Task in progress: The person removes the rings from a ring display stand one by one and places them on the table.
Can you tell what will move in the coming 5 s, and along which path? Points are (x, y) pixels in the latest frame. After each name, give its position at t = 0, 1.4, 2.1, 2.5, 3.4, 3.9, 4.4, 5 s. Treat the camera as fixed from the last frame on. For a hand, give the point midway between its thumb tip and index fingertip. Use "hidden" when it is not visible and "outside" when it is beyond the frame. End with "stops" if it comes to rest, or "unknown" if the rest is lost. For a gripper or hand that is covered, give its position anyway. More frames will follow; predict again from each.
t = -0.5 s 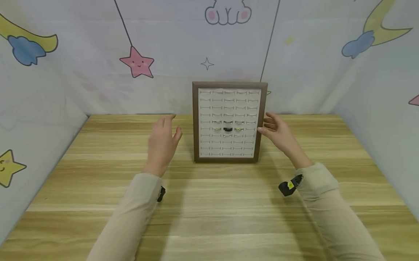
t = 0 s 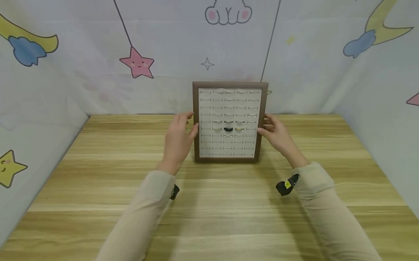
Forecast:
thin silver ring: (217, 123) hidden (219, 124) (213, 120) (152, 138) (148, 149) stops
left hand: (192, 120) (217, 124) (217, 126) (209, 121) (151, 137) (147, 148) (148, 151) (152, 142)

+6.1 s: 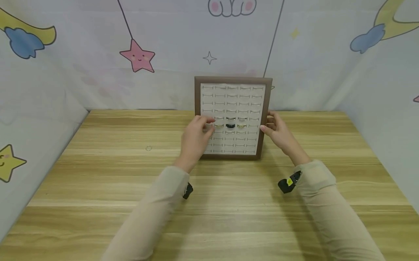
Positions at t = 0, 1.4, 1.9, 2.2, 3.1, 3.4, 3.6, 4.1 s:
gold band ring: (219, 126) (221, 128) (195, 111) (167, 112) (142, 144) (141, 148) stops
left hand: (212, 125) (218, 131) (193, 112) (167, 111) (140, 142) (141, 145) stops

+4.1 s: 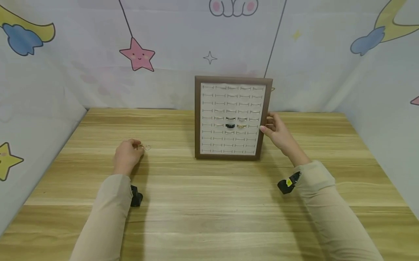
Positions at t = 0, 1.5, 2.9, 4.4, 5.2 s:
thin dark metal ring: (230, 119) (230, 119) (230, 120) (138, 130) (134, 151)
left hand: (140, 145) (217, 120) (228, 125) (139, 129) (134, 148)

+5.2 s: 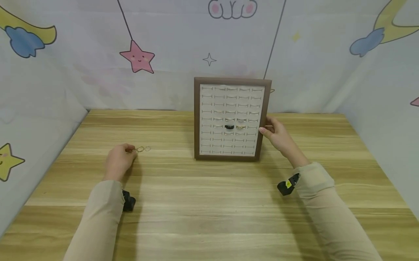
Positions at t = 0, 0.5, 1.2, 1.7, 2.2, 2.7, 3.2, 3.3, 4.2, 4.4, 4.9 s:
thick black ring: (229, 127) (229, 127) (229, 127) (229, 127) (229, 127) (229, 127) (230, 127) (230, 128) (228, 127) (219, 124) (168, 121)
left hand: (134, 149) (134, 149) (151, 123) (189, 117) (219, 127) (228, 130) (228, 130) (227, 130) (224, 131) (216, 125) (167, 121)

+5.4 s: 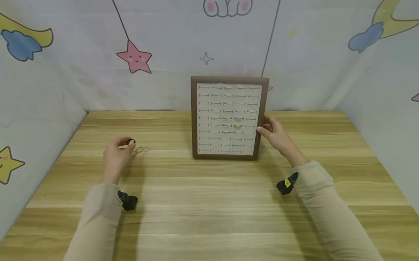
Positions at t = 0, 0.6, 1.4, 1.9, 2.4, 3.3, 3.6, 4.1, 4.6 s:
thick black ring: (132, 142) (123, 153) stops
bright silver ring: (238, 120) (238, 120) (238, 120) (238, 120) (238, 120) (238, 119) (238, 119) (239, 122) (228, 119)
left hand: (130, 140) (123, 152) (122, 144) (149, 117) (198, 106) (236, 121) (236, 122) (236, 126) (227, 120)

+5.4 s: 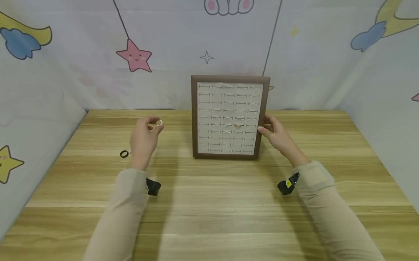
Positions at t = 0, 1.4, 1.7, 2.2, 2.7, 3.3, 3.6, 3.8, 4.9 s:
bright silver ring: (159, 123) (116, 157) stops
left hand: (159, 123) (117, 156) (117, 156) (122, 144) (153, 122) (207, 118) (227, 125) (231, 127) (235, 131)

